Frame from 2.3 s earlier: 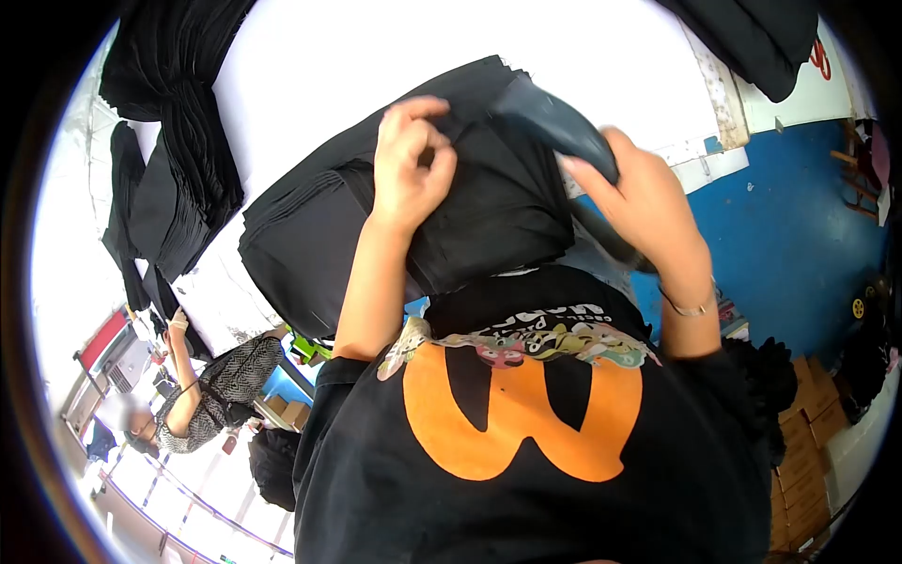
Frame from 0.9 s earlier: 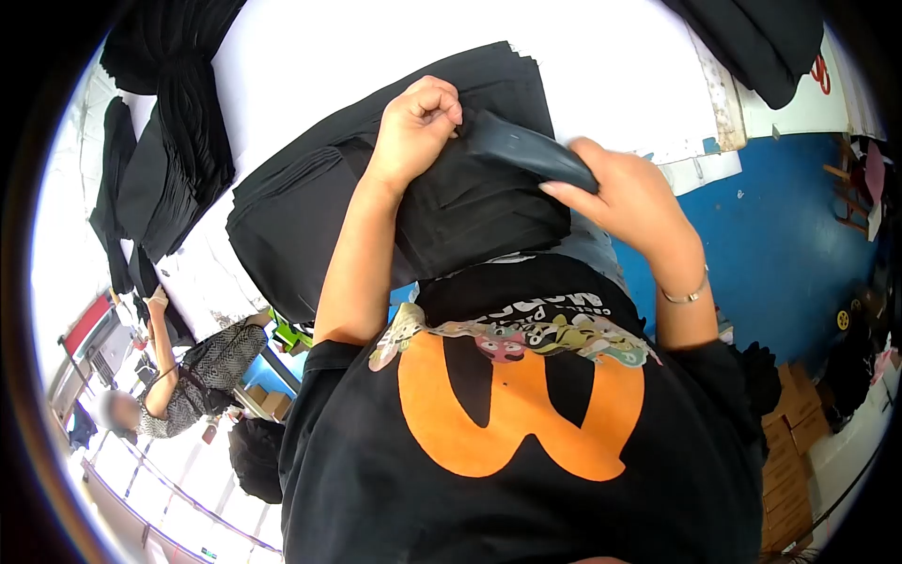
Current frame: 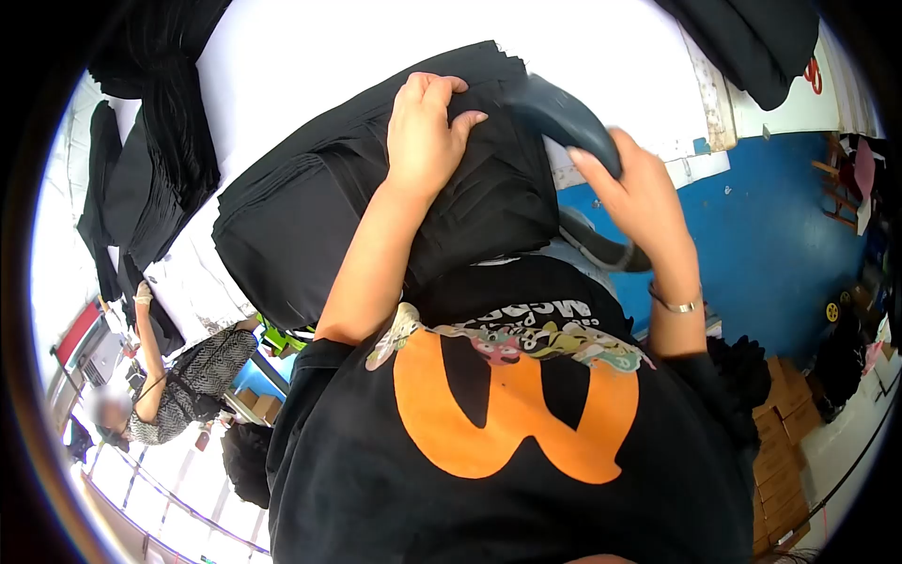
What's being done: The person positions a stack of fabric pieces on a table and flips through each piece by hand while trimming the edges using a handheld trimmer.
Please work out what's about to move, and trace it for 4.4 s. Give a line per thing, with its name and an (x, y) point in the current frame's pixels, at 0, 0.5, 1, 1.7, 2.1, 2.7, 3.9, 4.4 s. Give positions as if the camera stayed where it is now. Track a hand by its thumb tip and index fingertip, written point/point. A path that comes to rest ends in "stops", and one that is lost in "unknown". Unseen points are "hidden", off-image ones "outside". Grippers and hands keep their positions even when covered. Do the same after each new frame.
dark blue handheld trimmer with hose: (569, 121) (550, 114) (582, 146) (588, 148) (573, 138) (588, 156) (565, 103) (576, 122)
left hand: (478, 116)/(459, 89) (467, 133)/(447, 125) (479, 118)/(470, 91) (456, 174)/(454, 165) (479, 126)/(471, 115) (490, 125)/(478, 103) (495, 135)/(485, 131) (473, 99)/(468, 93)
right hand: (571, 157)/(598, 162) (554, 150)/(586, 153) (592, 178)/(610, 183) (594, 178)/(606, 178) (576, 173)/(598, 170) (591, 178)/(606, 177) (576, 133)/(591, 148) (583, 140)/(594, 153)

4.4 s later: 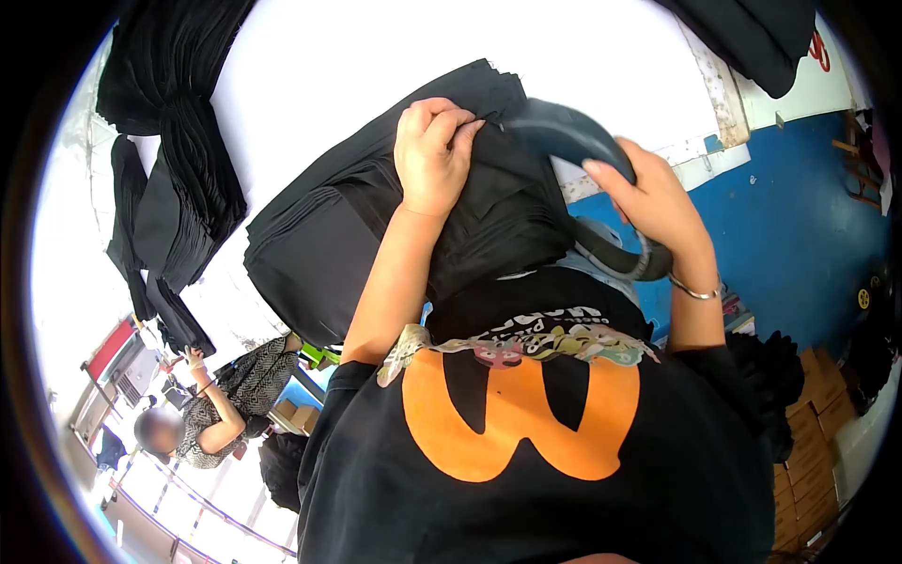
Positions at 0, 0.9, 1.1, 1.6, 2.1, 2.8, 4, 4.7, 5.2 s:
dark blue handheld trimmer with hose: (576, 137) (546, 98) (580, 145) (533, 110) (572, 86) (584, 183) (581, 140) (585, 152) (573, 140)
stack of black fabric pieces: (413, 203) (413, 207) (413, 205) (416, 210) (407, 222) (390, 224) (409, 203) (430, 211) (432, 215)
left hand: (475, 123)/(468, 119) (488, 123)/(471, 103) (485, 136)/(465, 118) (477, 124)/(460, 111) (457, 158)/(481, 152) (442, 155)/(440, 157) (462, 132)/(449, 125) (477, 117)/(457, 107) (468, 111)/(474, 104)
right hand: (582, 156)/(598, 165) (563, 134)/(583, 143) (591, 168)/(606, 178) (541, 143)/(576, 143) (572, 128)/(595, 129) (592, 228)/(620, 207) (594, 149)/(613, 183) (598, 172)/(601, 180) (584, 164)/(592, 165)

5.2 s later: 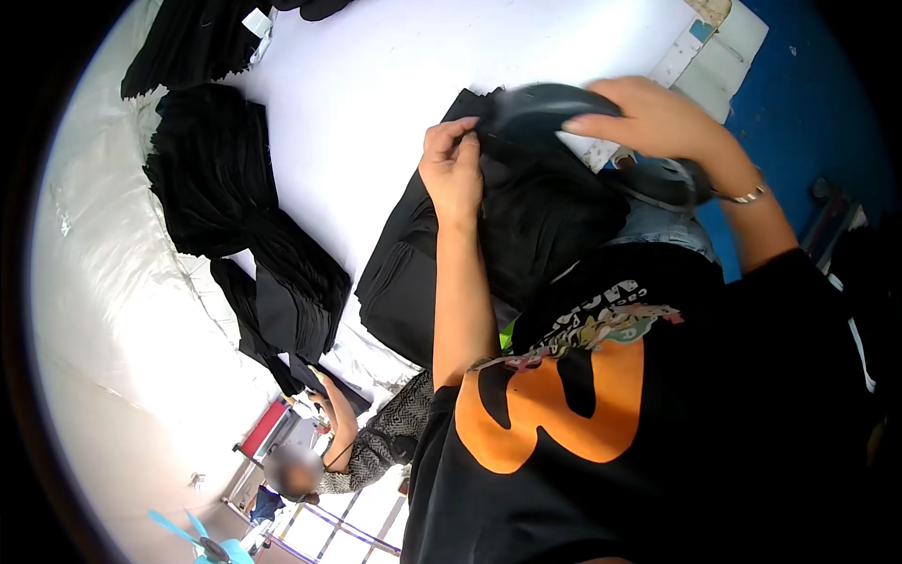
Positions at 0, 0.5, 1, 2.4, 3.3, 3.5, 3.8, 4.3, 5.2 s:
dark blue handheld trimmer with hose: (555, 109) (510, 94) (550, 107) (544, 108) (489, 87) (520, 104) (523, 106) (471, 91) (532, 87)
stack of black fabric pieces: (479, 230) (470, 226) (460, 227) (447, 231) (450, 236) (449, 237) (450, 239) (454, 240) (435, 237)
left hand: (465, 131)/(465, 123) (461, 146)/(463, 153) (479, 163)/(466, 166) (467, 189)/(474, 180) (468, 156)/(468, 146) (461, 154)/(445, 137) (472, 147)/(453, 144) (454, 121)/(437, 113) (461, 192)/(461, 189)
right hand: (572, 126)/(591, 120) (529, 116)/(564, 106) (569, 127)/(593, 126) (554, 124)/(597, 126) (502, 97)/(545, 109) (529, 120)/(570, 116) (532, 123)/(579, 126) (483, 103)/(528, 108) (547, 103)/(579, 112)

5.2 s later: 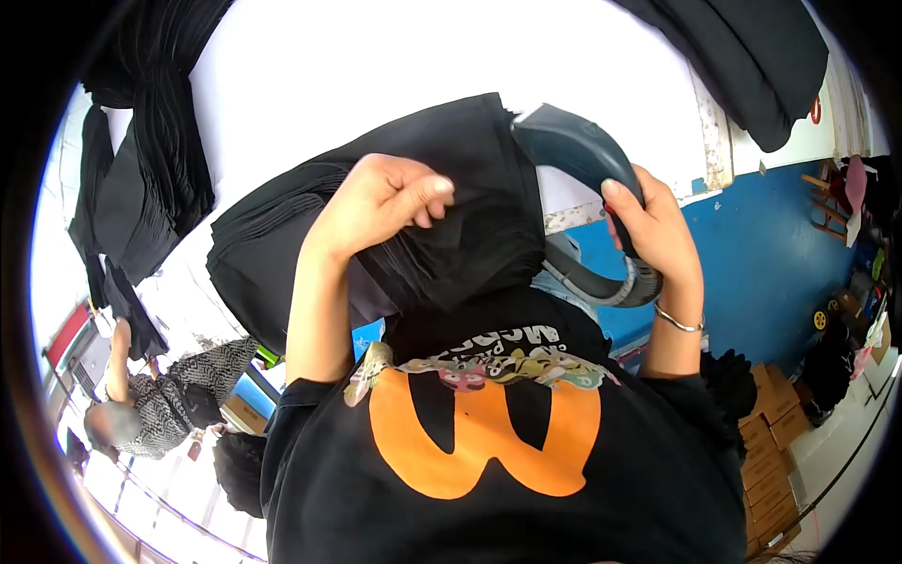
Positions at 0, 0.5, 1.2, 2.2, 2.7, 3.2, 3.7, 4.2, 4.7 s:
dark blue handheld trimmer with hose: (585, 149) (541, 121) (542, 148) (498, 247) (538, 123) (535, 127) (547, 149) (526, 130) (562, 162)
stack of black fabric pieces: (385, 221) (381, 223) (384, 225) (367, 249) (381, 239) (374, 235) stops
left hand: (446, 191)/(442, 186) (459, 114)/(460, 104) (442, 126)/(464, 114) (430, 169)/(413, 164) (461, 126)/(440, 110) (444, 121)/(449, 110) (445, 125)/(456, 111) (454, 135)/(465, 125) (440, 219)/(432, 213)
right hand: (597, 177)/(597, 193) (552, 151)/(566, 164) (556, 193)/(566, 179) (508, 285)/(541, 243) (544, 158)/(572, 154) (544, 155)/(567, 167) (560, 182)/(579, 184) (553, 178)/(559, 171) (577, 195)/(586, 188)

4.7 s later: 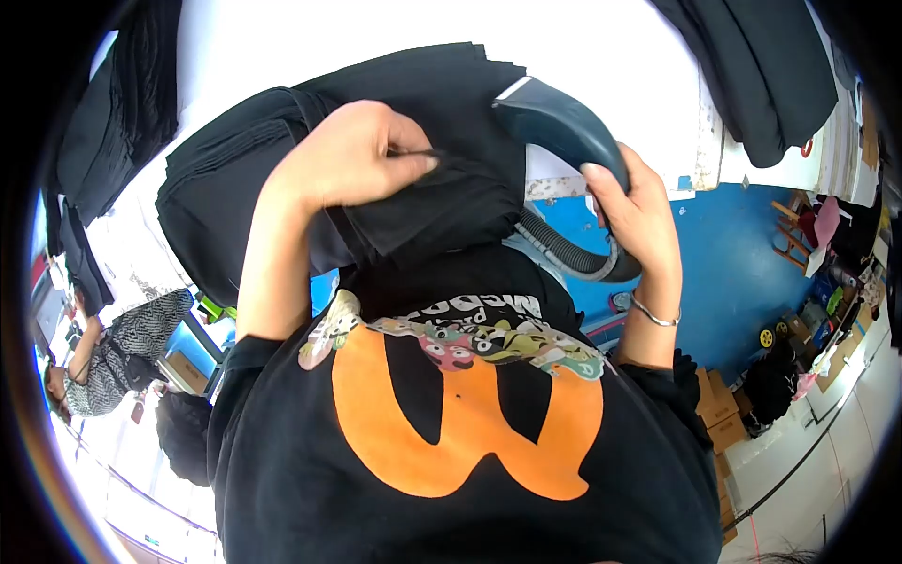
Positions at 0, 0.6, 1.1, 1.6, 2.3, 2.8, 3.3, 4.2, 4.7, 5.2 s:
dark blue handheld trimmer with hose: (567, 127) (611, 83) (561, 113) (608, 86) (546, 120) (503, 68) (524, 111) (524, 89) (524, 126) (523, 110)
stack of black fabric pieces: (350, 169) (352, 176) (356, 177) (359, 176) (349, 176) (342, 174) (331, 172) (343, 175) stops
left hand: (427, 163)/(418, 156) (495, 78)/(490, 65) (486, 73)/(490, 70) (474, 92)/(469, 77) (432, 73)/(409, 47) (439, 77)/(425, 56) (406, 103)/(393, 106) (448, 68)/(449, 66) (412, 120)/(412, 131) (425, 72)/(426, 56)
right hand: (580, 162)/(584, 159) (630, 113)/(616, 135) (582, 149)/(579, 154) (623, 124)/(605, 131) (546, 142)/(572, 153) (502, 106)/(547, 120) (520, 140)/(564, 151) (526, 119)/(557, 128) (531, 168)/(555, 159) (519, 142)/(554, 151)

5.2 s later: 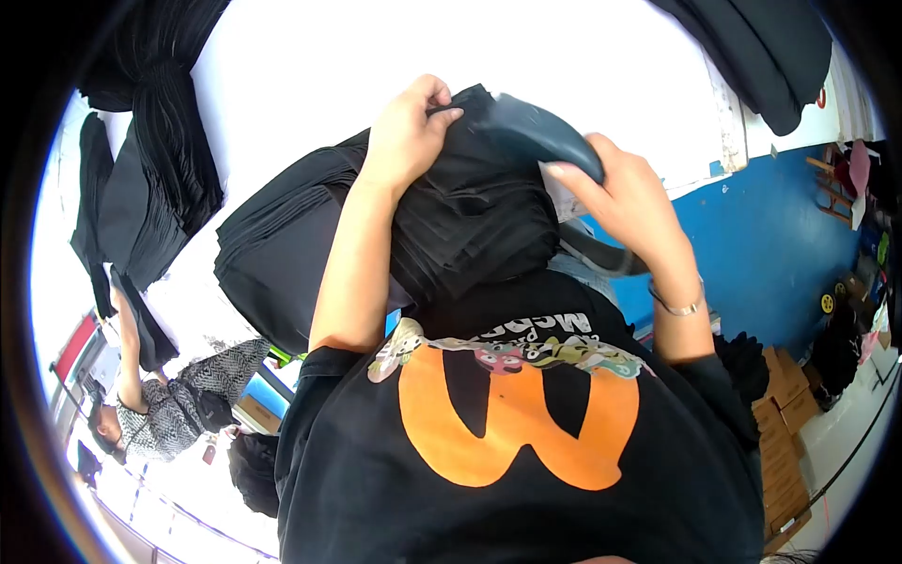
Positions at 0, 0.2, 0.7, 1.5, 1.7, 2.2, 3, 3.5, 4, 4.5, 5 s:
dark blue handheld trimmer with hose: (547, 138) (524, 111) (562, 153) (441, 233) (543, 239) (579, 156) (543, 116) (586, 141) (553, 128) (587, 165) (639, 119)
stack of black fabric pieces: (393, 223) (389, 227) (389, 226) (380, 243) (377, 242) (392, 229) (397, 229) (395, 234) (399, 232) (405, 232) (443, 200)
left hand: (449, 115)/(446, 99) (439, 107)/(442, 95) (439, 120)/(454, 110) (404, 173)/(402, 178) (420, 178)/(395, 171) (482, 114)/(477, 102) (479, 116)/(488, 111) (479, 127)/(483, 116) (476, 131)/(459, 114) (486, 138)/(465, 131) (541, 100)/(532, 101)
right hand: (549, 171)/(584, 170) (534, 150)/(567, 143) (577, 193)/(594, 178) (475, 274)/(495, 220) (556, 276)/(585, 233) (588, 187)/(607, 188) (563, 162)/(585, 161) (605, 172)/(605, 171) (561, 164)/(589, 168) (594, 190)/(609, 185) (660, 153)/(652, 170)

